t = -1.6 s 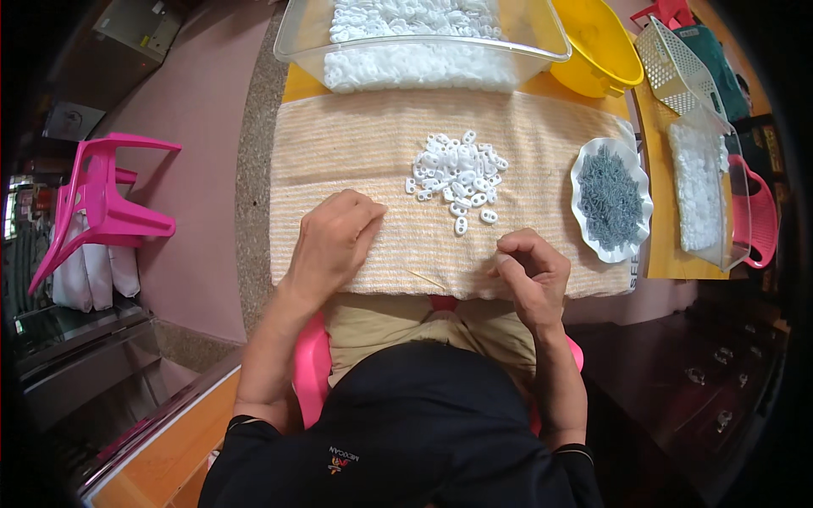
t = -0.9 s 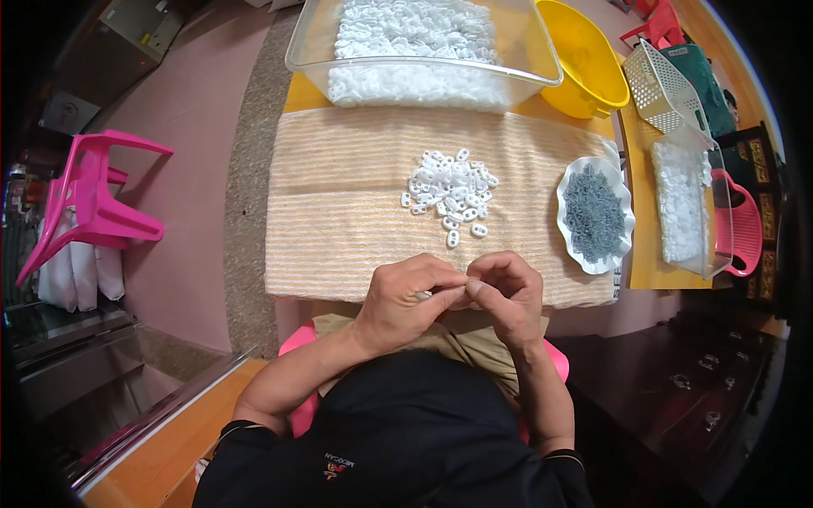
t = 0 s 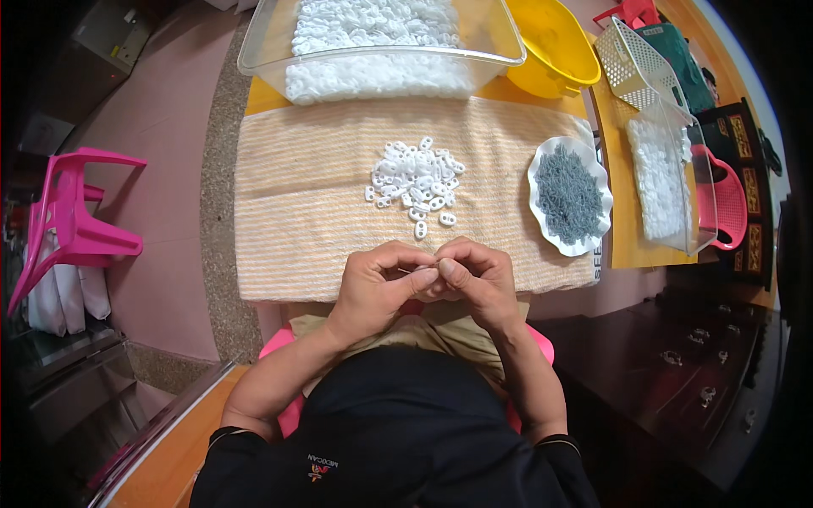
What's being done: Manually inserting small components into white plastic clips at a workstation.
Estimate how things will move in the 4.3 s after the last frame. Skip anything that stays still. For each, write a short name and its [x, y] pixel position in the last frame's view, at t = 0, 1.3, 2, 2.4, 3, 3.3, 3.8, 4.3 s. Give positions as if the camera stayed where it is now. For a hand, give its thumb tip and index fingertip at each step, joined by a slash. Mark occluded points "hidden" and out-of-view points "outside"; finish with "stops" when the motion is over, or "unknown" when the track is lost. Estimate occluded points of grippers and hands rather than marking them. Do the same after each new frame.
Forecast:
left hand: [432, 276]/[436, 265] [423, 264]/[429, 253] [423, 266]/[428, 254] [422, 271]/[425, 258] [425, 269]/[429, 258] [425, 268]/[430, 256] [421, 266]/[423, 253] [421, 266]/[423, 253]
right hand: [444, 263]/[436, 263] [441, 260]/[435, 258] [440, 260]/[435, 260] [438, 265]/[433, 268] [438, 264]/[431, 266] [443, 264]/[435, 251] [455, 229]/[457, 213] [455, 237]/[457, 230]

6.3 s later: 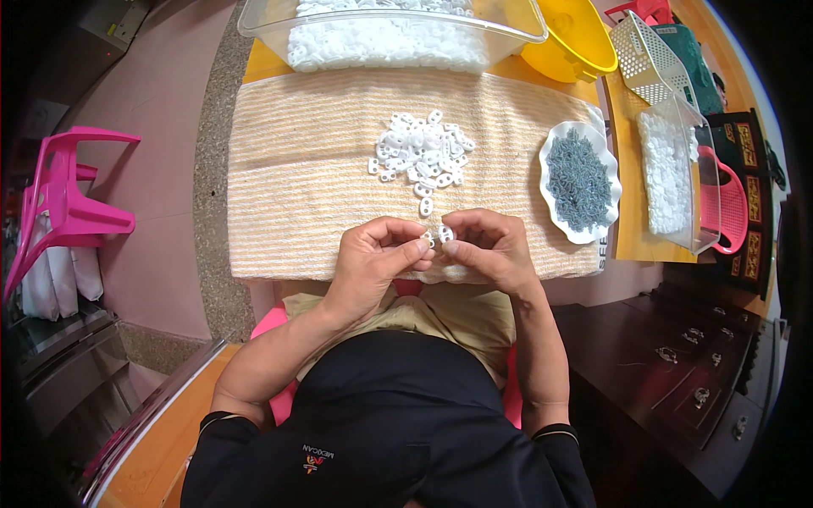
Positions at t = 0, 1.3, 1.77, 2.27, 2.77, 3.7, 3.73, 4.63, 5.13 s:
white plastic clip half: [428, 239] hidden [430, 239] [430, 241] [429, 243] [427, 260] [427, 260] [440, 241] hidden
white plastic clip half: [445, 234] [446, 234] [441, 237] [439, 239] [436, 241] [436, 260] [435, 260] [446, 243] hidden
right hand: [449, 247]/[444, 222] [452, 246]/[445, 223] [447, 249]/[439, 227] [443, 251]/[436, 228] [439, 252]/[430, 228] [438, 276]/[432, 243] [436, 277]/[431, 244] [450, 243]/[451, 229] [608, 51]/[620, 39]

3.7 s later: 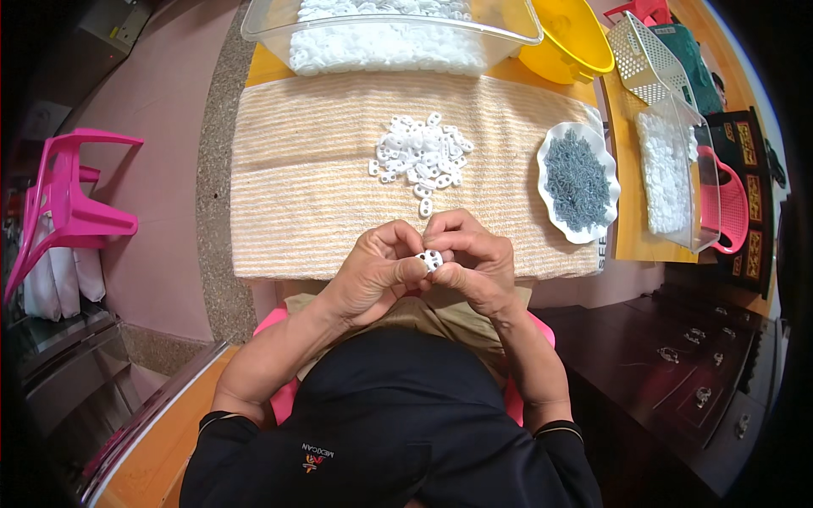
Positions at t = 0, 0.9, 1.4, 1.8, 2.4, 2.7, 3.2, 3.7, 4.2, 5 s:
white plastic clip half: [426, 259] [439, 241] hidden hidden hidden hidden hidden hidden hidden hidden
white plastic clip half: [433, 259] [445, 243] hidden hidden hidden hidden hidden hidden hidden hidden
left hand: [421, 262]/[417, 249] [422, 247]/[426, 246] [429, 247]/[435, 238] [427, 242]/[432, 235] [435, 248]/[436, 238] [435, 246]/[436, 239] [427, 242]/[430, 232] [414, 233]/[417, 220] [432, 202]/[433, 183] [455, 192]/[454, 183]
right hand: [435, 276]/[430, 244] [449, 243]/[450, 230] [603, 51]/[615, 39] [436, 98]/[437, 92] [396, 127]/[404, 127] [399, 125]/[400, 124] [397, 111]/[391, 108] [463, 213]/[461, 212] [477, 210]/[473, 207] [478, 209]/[472, 208]

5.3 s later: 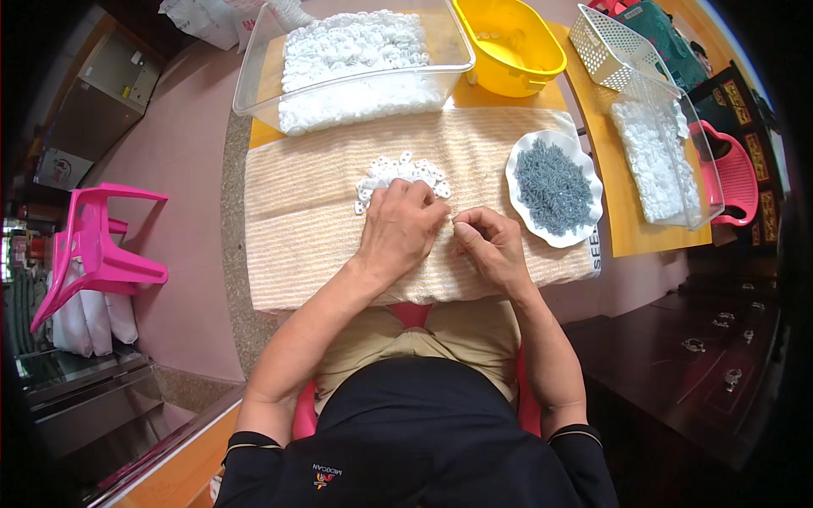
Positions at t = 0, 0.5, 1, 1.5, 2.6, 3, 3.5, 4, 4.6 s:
white plastic clip half: hidden hidden hidden [415, 238] [425, 248] stops
small gray spring: hidden hidden [452, 228] [431, 237] [431, 249] [431, 249] [431, 247] [431, 247] hidden
left hand: [436, 219]/[439, 211] [417, 227]/[415, 224] [407, 231]/[407, 226] [410, 241]/[411, 233] [420, 251]/[424, 241] [421, 251]/[423, 242] [420, 251]/[424, 241] [417, 247]/[422, 241] [421, 254]/[424, 248]
right hand: [459, 227]/[454, 227] [464, 222]/[459, 224] [465, 220]/[458, 223] [440, 232]/[435, 233] [435, 240]/[430, 244] [436, 238]/[431, 242] [436, 243]/[432, 244] [436, 246]/[432, 245] [431, 248]/[431, 255]

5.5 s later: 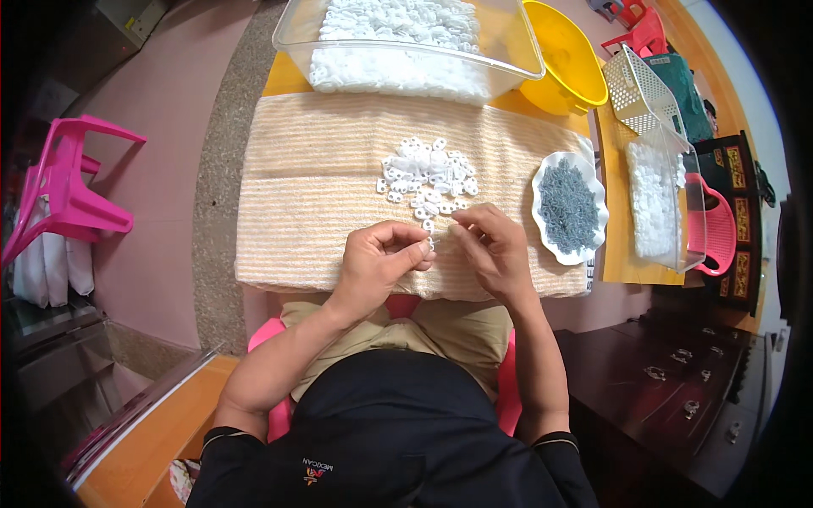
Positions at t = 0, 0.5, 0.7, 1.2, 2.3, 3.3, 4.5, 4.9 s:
white plastic clip half: [446, 210] [451, 207] [465, 213] [455, 220] hidden [446, 239] [440, 243] [441, 245]
right hand: [458, 232]/[456, 220] [465, 209]/[463, 199] [470, 208]/[464, 202] [459, 227]/[456, 214] [478, 239]/[462, 223] [446, 252]/[442, 226] [444, 255]/[435, 231] [444, 257]/[434, 233]

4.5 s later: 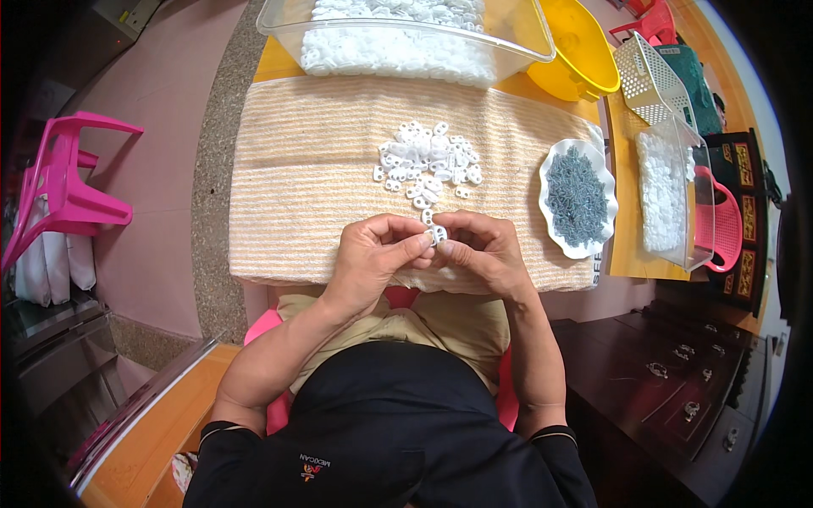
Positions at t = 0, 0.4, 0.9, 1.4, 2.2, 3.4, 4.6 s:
white plastic clip half: [431, 237] [433, 237] [435, 244] [433, 251] [448, 234] hidden hidden
white plastic clip half: [440, 234] [440, 236] [442, 243] [439, 250] [453, 237] hidden hidden
white plastic clip half: [461, 192] [461, 192] [461, 192] [461, 192] [461, 192] hidden [429, 250]
left hand: [424, 237]/[426, 230] [423, 238]/[426, 231] [424, 244]/[426, 238] [423, 248]/[422, 242] [435, 245]/[441, 239] [414, 226]/[416, 218] [422, 236]/[427, 232]
right hand: [443, 247]/[434, 221] [444, 249]/[433, 223] [447, 255]/[436, 229] [440, 265]/[432, 236] [455, 236]/[455, 227] [466, 197]/[474, 192] [437, 246]/[434, 235]

